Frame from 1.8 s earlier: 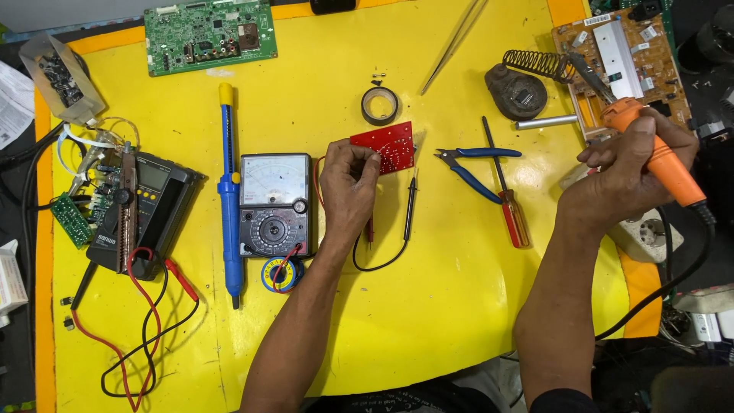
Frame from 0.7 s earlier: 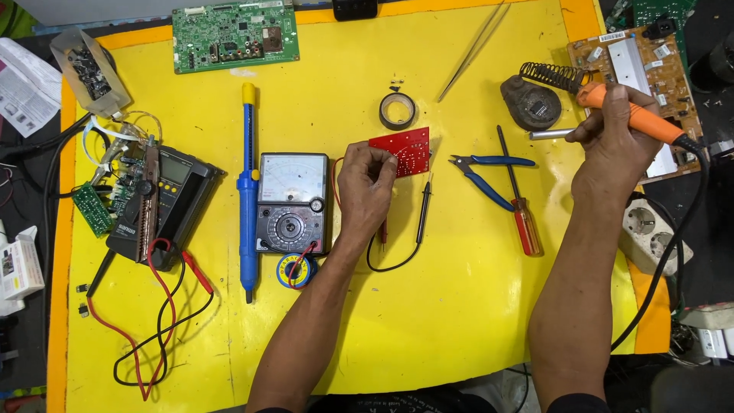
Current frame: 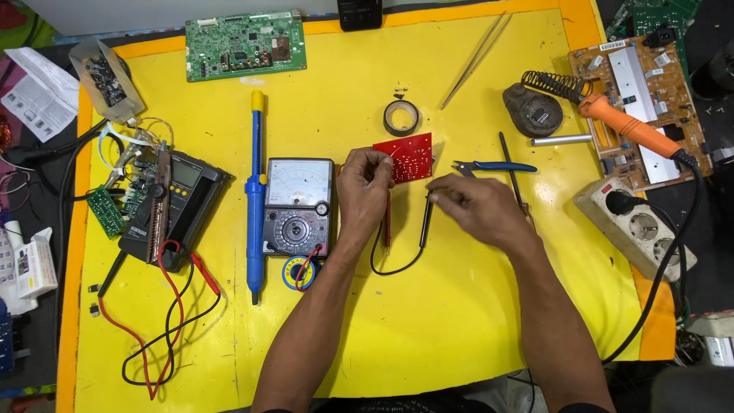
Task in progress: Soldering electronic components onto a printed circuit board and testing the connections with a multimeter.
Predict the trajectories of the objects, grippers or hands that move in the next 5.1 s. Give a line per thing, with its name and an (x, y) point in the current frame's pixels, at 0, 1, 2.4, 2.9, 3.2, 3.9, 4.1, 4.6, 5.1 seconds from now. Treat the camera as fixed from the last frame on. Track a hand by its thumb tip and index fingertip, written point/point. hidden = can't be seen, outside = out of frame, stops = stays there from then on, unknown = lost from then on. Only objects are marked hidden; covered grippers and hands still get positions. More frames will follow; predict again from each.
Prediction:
red circuit board: (405, 159) (387, 151) (420, 185) (411, 176) stops
black multimeter probe: (427, 220) (396, 218) (427, 267) (437, 206) (446, 195) (400, 164) (351, 140) (361, 148) (363, 154)
red multimeter probe: (388, 223) (388, 223) (435, 266) (454, 198) (463, 184) (485, 165) (482, 157) (479, 160) (456, 163)
left hand: (384, 161)/(389, 164) (365, 152)/(371, 150) (399, 171)/(402, 173) (414, 169)/(408, 146) (432, 198)/(439, 182) (417, 173)/(419, 159) (366, 145)/(372, 135) (381, 149)/(380, 139) (379, 152)/(383, 143)
right hand: (435, 199)/(428, 189) (409, 236)/(389, 230) (426, 269)/(408, 266) (451, 201)/(434, 196) (460, 188)/(444, 184) (487, 162)/(472, 149) (483, 149)/(507, 114) (466, 160)/(479, 141) (428, 179)/(446, 148)

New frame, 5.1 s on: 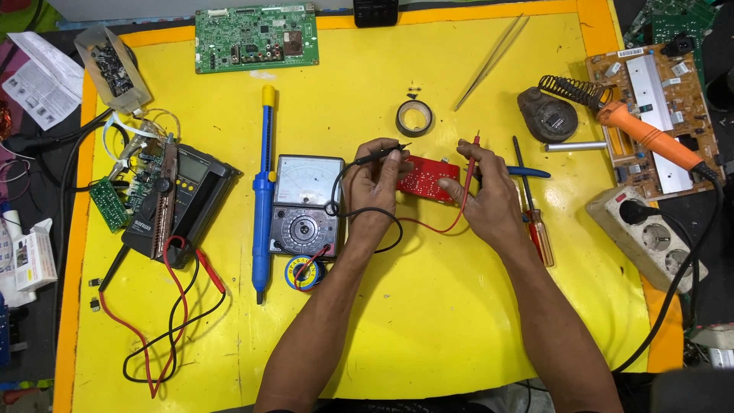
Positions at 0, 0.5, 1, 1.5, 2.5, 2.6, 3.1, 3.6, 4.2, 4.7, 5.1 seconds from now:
red circuit board: (429, 179) (428, 182) (424, 169) (427, 167) (419, 165) stops
red multimeter probe: (471, 168) (454, 175) (451, 167) (467, 159) (465, 175) (460, 177) (454, 184) stops
left hand: (395, 153)/(398, 144) (391, 153)/(393, 145) (401, 156)/(402, 153) (408, 156)/(409, 157) (400, 151)/(401, 151) (400, 151)/(401, 151) (397, 153)/(399, 154) stops
right hand: (443, 183)/(462, 152) (426, 214)/(438, 166) (422, 192)/(430, 151) (432, 179)/(445, 141) (452, 173)/(453, 160) (448, 175)/(448, 163) (440, 180)/(439, 170) stops

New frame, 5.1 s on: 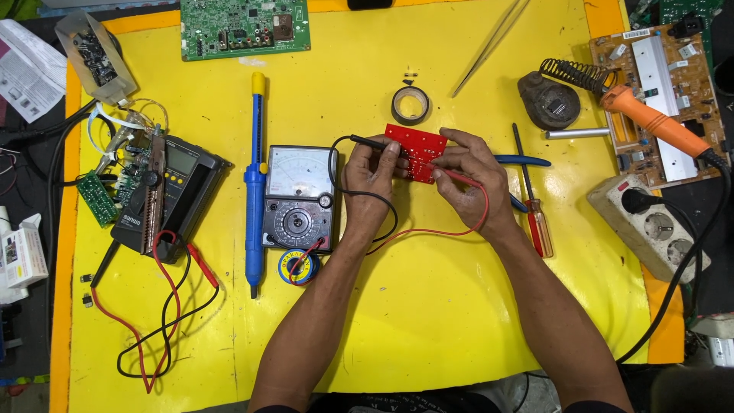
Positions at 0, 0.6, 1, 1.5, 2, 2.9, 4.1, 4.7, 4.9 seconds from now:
red multimeter probe: (452, 173) (452, 173) (453, 174) (452, 174) (453, 175) (452, 176) (452, 176) (463, 171) (470, 166)
right hand: (436, 172)/(435, 162) (436, 172)/(435, 163) (436, 172)/(435, 163) (435, 173)/(436, 163) (436, 172)/(435, 163) (434, 175)/(434, 166) (434, 175)/(433, 164) (443, 167)/(441, 157) (449, 162)/(448, 153)

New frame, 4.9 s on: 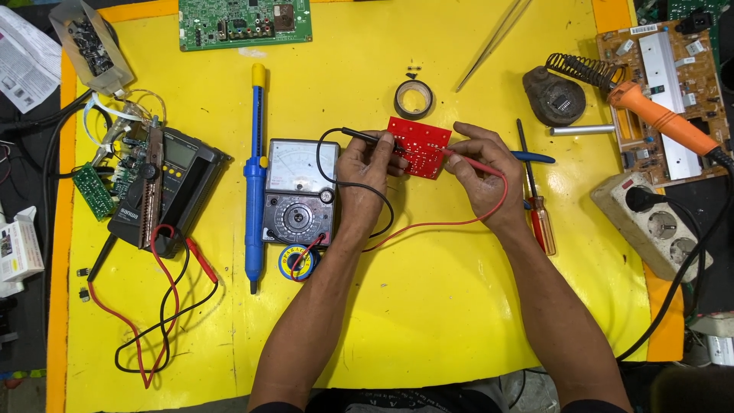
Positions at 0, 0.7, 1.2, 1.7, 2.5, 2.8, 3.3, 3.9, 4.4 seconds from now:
black multimeter probe: (368, 138) (388, 143) (372, 138) stops
red multimeter probe: (474, 163) (467, 168) (459, 167) stops
left hand: (388, 138)/(393, 138) (408, 145)/(405, 145) (394, 138)/(397, 140) stops
right hand: (453, 158)/(452, 149) (447, 166)/(447, 159) (440, 165)/(439, 155) (439, 169)/(439, 158) stops

